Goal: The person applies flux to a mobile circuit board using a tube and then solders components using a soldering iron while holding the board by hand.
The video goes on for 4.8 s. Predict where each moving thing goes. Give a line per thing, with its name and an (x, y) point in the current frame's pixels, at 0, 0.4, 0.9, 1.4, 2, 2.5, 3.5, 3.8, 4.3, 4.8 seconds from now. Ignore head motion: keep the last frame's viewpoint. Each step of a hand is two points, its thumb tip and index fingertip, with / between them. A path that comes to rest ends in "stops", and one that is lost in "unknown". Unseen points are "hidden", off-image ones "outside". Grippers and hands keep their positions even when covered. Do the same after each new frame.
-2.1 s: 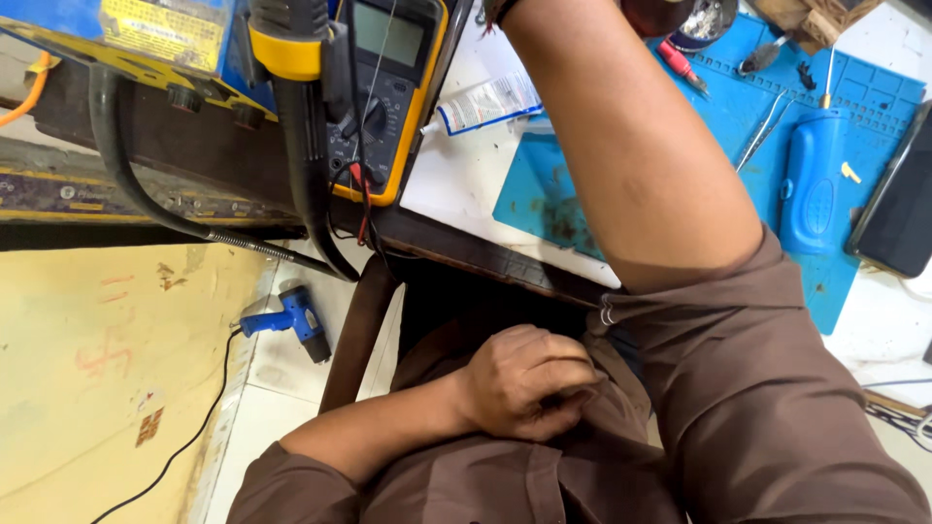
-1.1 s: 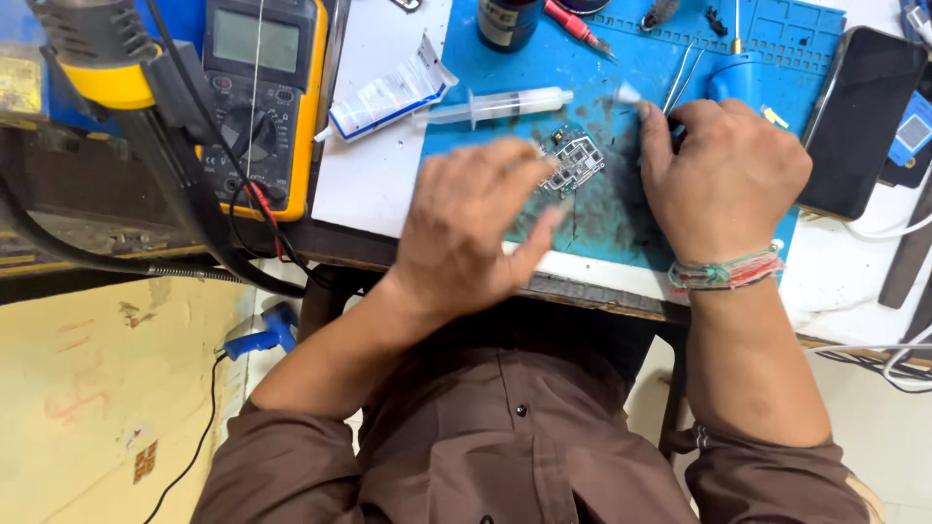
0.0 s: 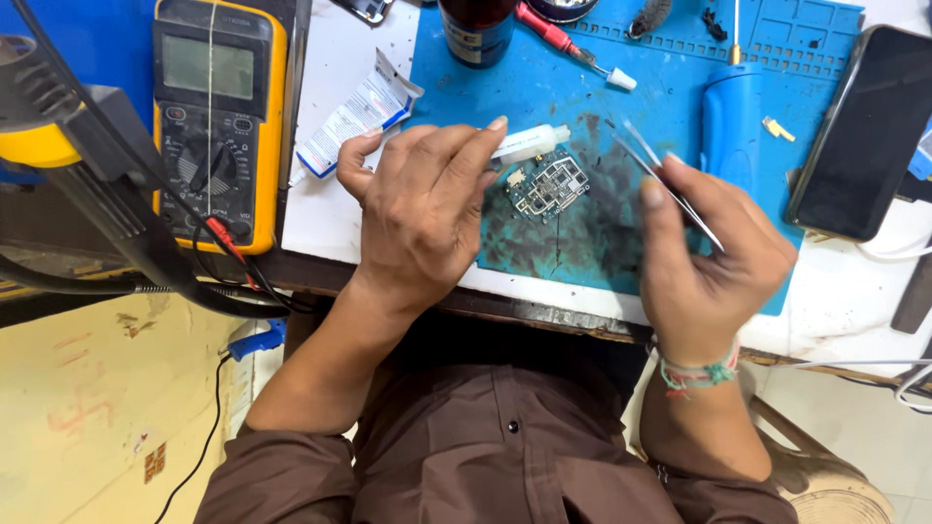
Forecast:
flux syringe: (507, 147) (508, 139) (505, 141) (480, 135) (460, 119) stops
curved metal tweezers: (670, 188) (664, 183) (650, 188) (653, 199) (589, 251) (584, 251) (584, 256) (645, 218) (624, 124) (624, 124)
left hand: (485, 170)/(494, 119) (482, 170)/(495, 123) (481, 173)/(494, 127) (461, 168)/(471, 119) (512, 233)/(508, 213) (509, 231)/(507, 217) (508, 232)/(506, 215) (489, 224)/(506, 183) (482, 213)/(490, 183) (485, 210)/(492, 192)
right hand: (656, 182)/(672, 164) (662, 188)/(666, 175) (654, 188)/(652, 181) (654, 205)/(658, 193) (581, 244)/(594, 240) (570, 242)/(585, 239) (566, 246)/(579, 243) (623, 233)/(644, 198) outside outside

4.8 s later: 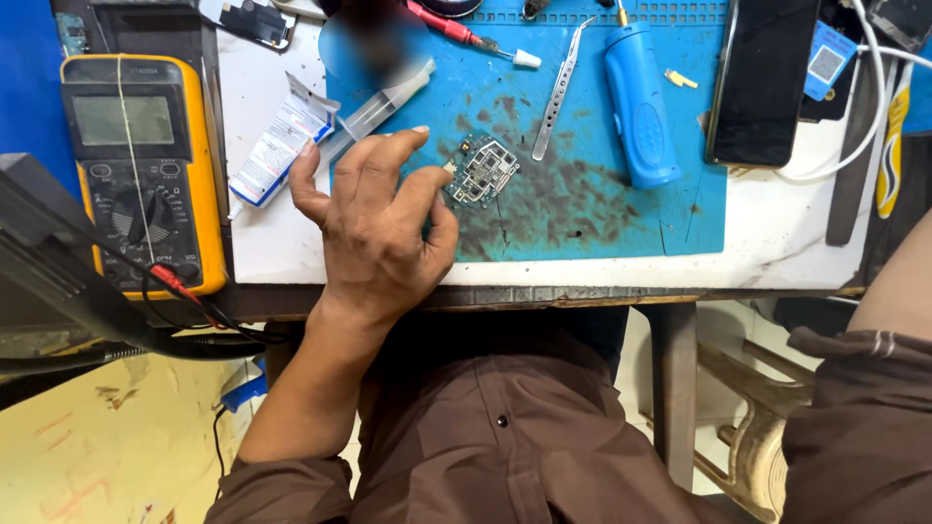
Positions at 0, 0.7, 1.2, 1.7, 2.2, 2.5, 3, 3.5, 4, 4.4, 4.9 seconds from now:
green soldering iron: hidden (923, 253) (883, 261) (612, 291) (571, 272) (571, 271) (569, 270) (567, 269) stops
left hand: (440, 198)/(443, 179) (445, 205)/(455, 191) (445, 214)/(448, 191) (464, 226)/(458, 202) (464, 221)/(461, 200) (466, 223)/(463, 202) (465, 224)/(461, 207) stops
right hand: (926, 189)/outside (918, 242)/(913, 230) (895, 282)/(864, 284) (592, 264)/(604, 254) (547, 250)/(562, 243) (544, 251)/(561, 244) (541, 250)/(557, 242) stops

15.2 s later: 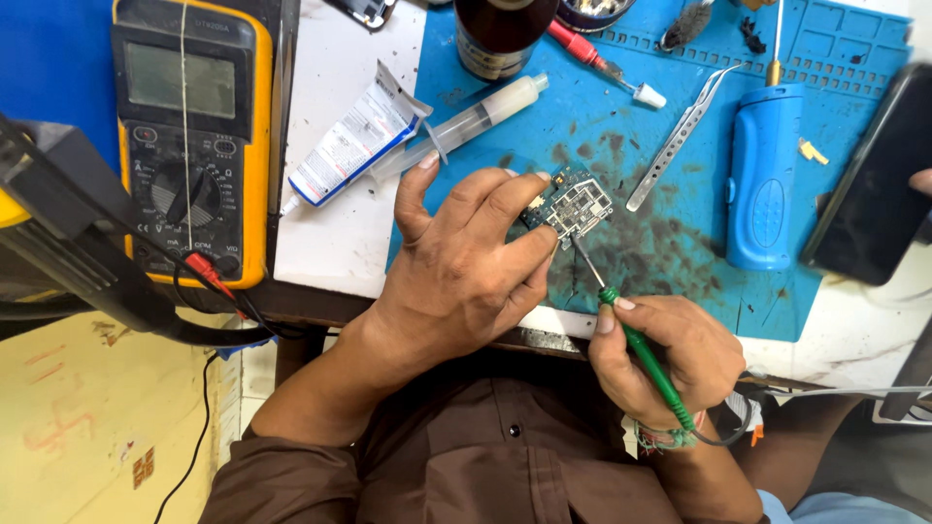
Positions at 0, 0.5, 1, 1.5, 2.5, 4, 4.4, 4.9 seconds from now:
green soldering iron: (633, 338) (634, 334) (632, 339) (635, 335) (634, 336) (634, 334) (628, 338) (687, 344)
right hand: (610, 306)/(627, 303) (609, 305)/(625, 299) (609, 307)/(627, 304) (610, 304)/(628, 301) (611, 304)/(631, 302) (608, 303)/(626, 300) (608, 306)/(628, 303) (667, 312)/(682, 310)

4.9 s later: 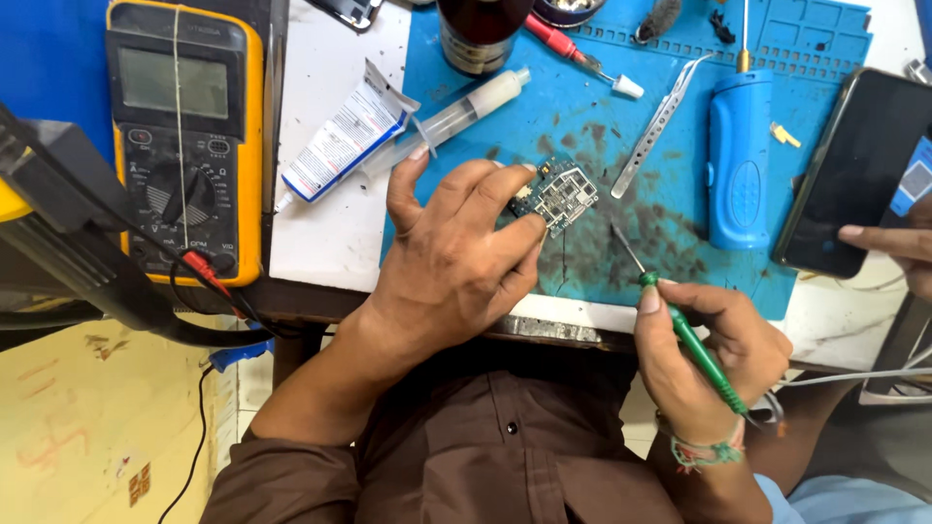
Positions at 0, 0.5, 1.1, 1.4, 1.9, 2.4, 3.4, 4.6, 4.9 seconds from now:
green soldering iron: (677, 320) (922, 316) (924, 318) (925, 319) (927, 321) (641, 312) (621, 315) stops
right hand: (656, 290)/(670, 288) (813, 257)/(894, 226) (833, 237)/(812, 239) (825, 241)/(808, 239) (850, 219)/(842, 195) (612, 281)/(633, 275) (591, 287)/(609, 278) stops

